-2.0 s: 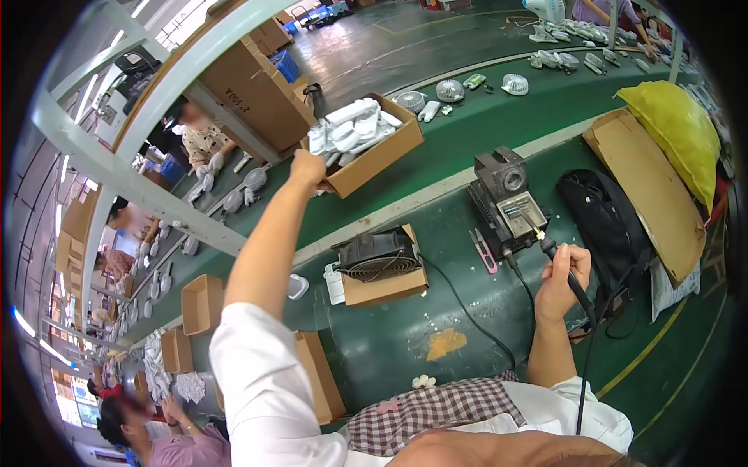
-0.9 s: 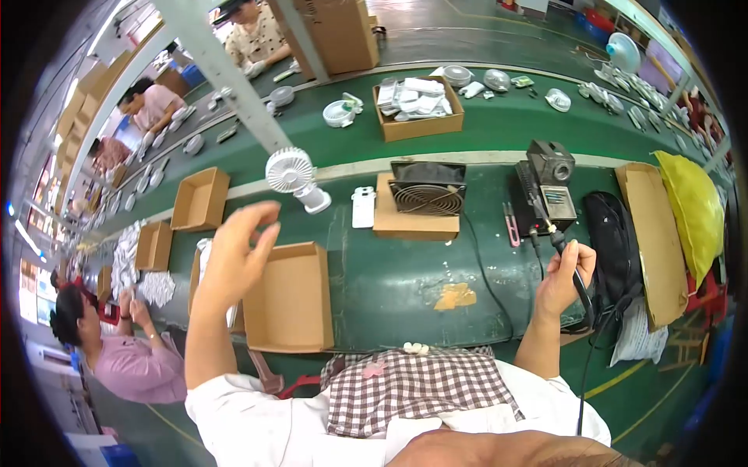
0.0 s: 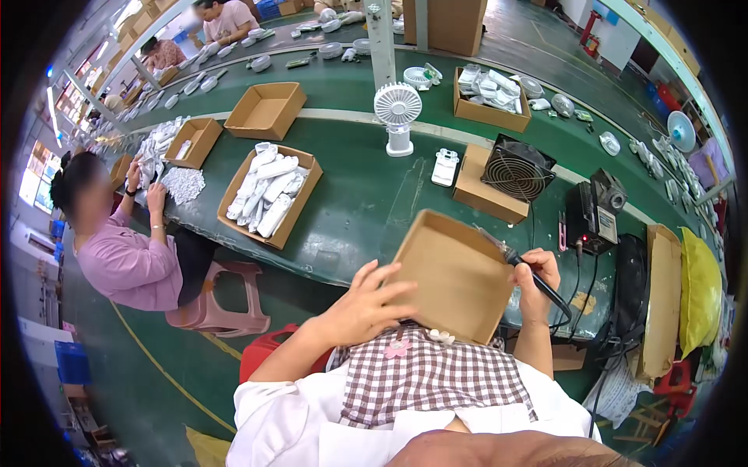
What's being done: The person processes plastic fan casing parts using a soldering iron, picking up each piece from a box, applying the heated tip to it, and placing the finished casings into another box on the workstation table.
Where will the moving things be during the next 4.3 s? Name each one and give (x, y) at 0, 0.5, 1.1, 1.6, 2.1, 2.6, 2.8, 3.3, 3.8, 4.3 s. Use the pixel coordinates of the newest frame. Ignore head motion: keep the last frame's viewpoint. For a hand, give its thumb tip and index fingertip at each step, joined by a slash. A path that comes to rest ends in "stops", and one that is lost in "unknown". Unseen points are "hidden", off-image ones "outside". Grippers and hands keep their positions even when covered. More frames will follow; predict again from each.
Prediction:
black soldering iron: (522, 267) (505, 282) (518, 270) stops
cardboard box of white casings: (270, 194) (274, 194) (359, 200) (370, 197) stops
stack of white plastic casings: hidden hidden hidden (366, 151) (354, 143) (383, 174) (358, 162) (346, 182) (336, 195) (342, 217)
left hand: (384, 313)/(404, 304) (233, 187)/(232, 194) (304, 191)/(304, 187) (353, 158)/(357, 147) (357, 148)/(356, 145) (387, 178)/(386, 162) (353, 174)/(357, 164) (345, 192)/(347, 179) (331, 196)/(346, 171) (331, 230)/(342, 205)
right hand: (519, 265)/(526, 261) (502, 276)/(510, 278) (521, 265)/(524, 267) unknown

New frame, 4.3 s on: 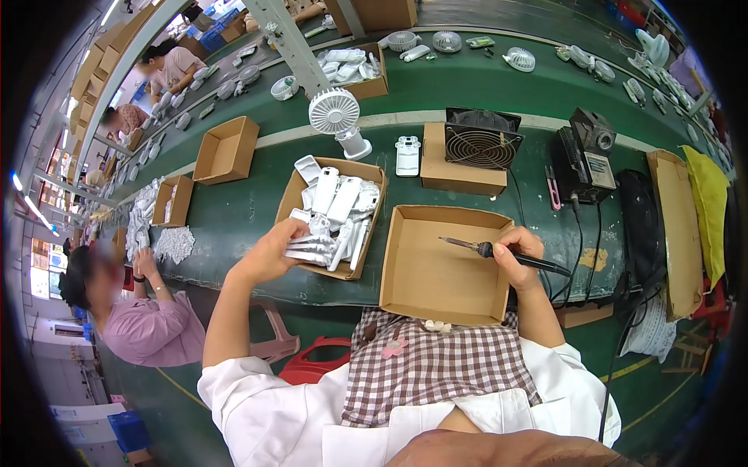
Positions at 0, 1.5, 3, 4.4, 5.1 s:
black soldering iron: (496, 252) (496, 250) (495, 248) (498, 237) (501, 243)
stack of white plastic casings: (309, 245) (327, 232) (311, 235) (300, 217) (422, 203)
left hand: (302, 261)/(305, 235) (324, 250)/(308, 234) (310, 240)/(300, 229) (306, 234)/(294, 206) (438, 214)/(423, 194)

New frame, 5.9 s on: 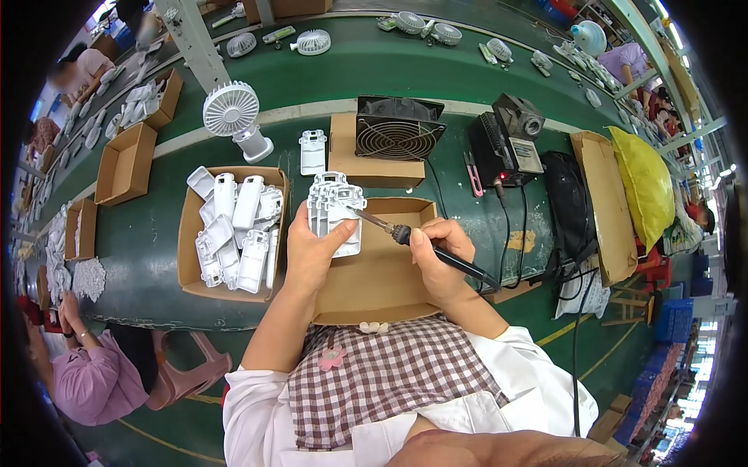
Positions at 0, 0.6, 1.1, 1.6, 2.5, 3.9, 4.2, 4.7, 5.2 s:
left hand: (355, 221)/(338, 201) (355, 222)/(339, 203) (357, 224)/(341, 204) (359, 226)/(341, 203) (340, 215)/(337, 205) (346, 222)/(340, 210) (333, 211)/(339, 204) (333, 217)/(338, 209) (335, 220)/(333, 211)

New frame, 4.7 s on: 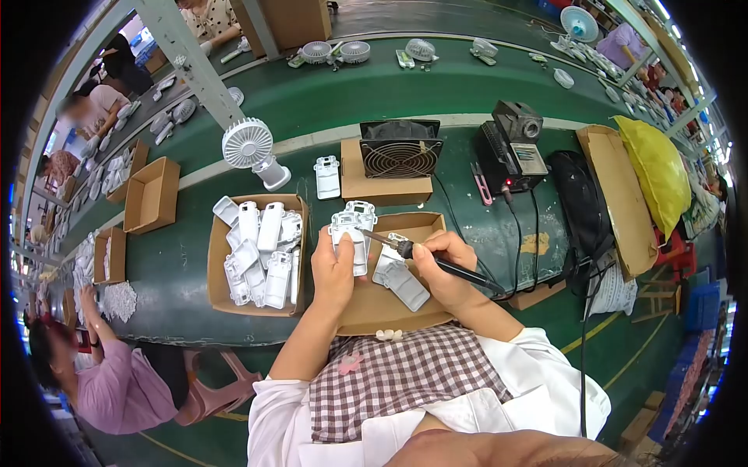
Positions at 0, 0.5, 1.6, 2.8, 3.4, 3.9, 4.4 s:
black soldering iron: (420, 255) (415, 256) (415, 255) (415, 255) (417, 254) (415, 253) (438, 250)
stack of white plastic casings: (353, 230) (354, 230) (360, 233) (353, 238) (356, 239) (358, 240) (386, 256)
left hand: (346, 235)/(351, 228) (348, 238)/(347, 230) (353, 242)/(350, 229) (350, 235)/(358, 231) (353, 235)/(360, 234) (356, 237)/(363, 235) (369, 253)/(367, 248)
right hand: (415, 252)/(423, 253) (409, 252)/(418, 253) (410, 252)/(417, 252) (411, 251)/(419, 253) (412, 250)/(421, 251) (411, 249)/(420, 250) (440, 244)/(447, 248)

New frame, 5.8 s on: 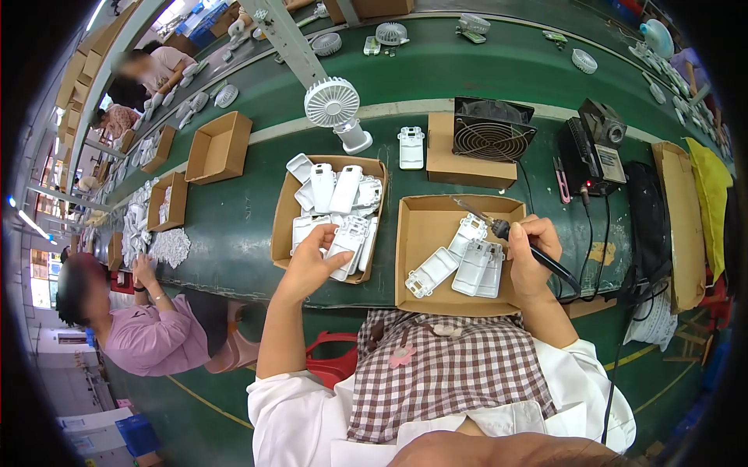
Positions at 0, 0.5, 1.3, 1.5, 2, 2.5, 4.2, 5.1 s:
stack of white plastic casings: (347, 245) (315, 239) (314, 258) (303, 250) (309, 258) (311, 258) (428, 207) (431, 209)
left hand: (350, 255)/(338, 232) (300, 245)/(311, 229) (296, 255)/(319, 244) (277, 245)/(300, 233) (291, 260)/(314, 248) (289, 262)/(309, 245) (450, 218)/(444, 202) (452, 224)/(437, 201)

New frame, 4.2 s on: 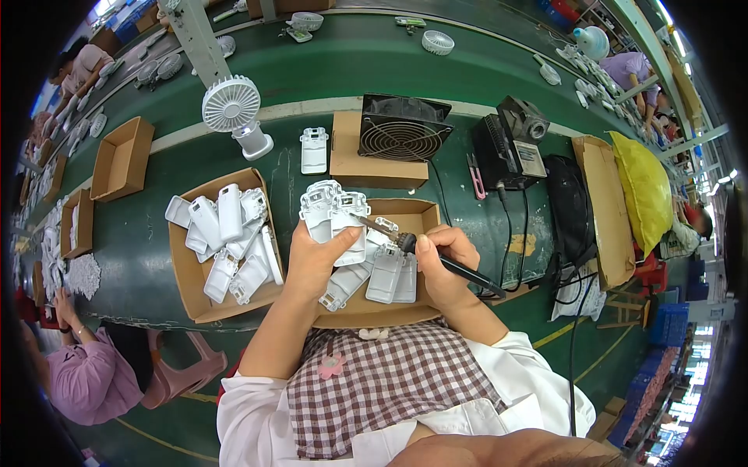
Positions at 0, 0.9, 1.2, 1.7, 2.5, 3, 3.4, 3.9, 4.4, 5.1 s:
stack of white plastic casings: (333, 217) (336, 219) (337, 219) (341, 223) (344, 224) (350, 223) stops
left hand: (358, 229)/(350, 210) (360, 234)/(343, 209) (360, 234)/(344, 209) (343, 220)/(353, 211) (347, 229)/(353, 214) (349, 231)/(352, 215) stops

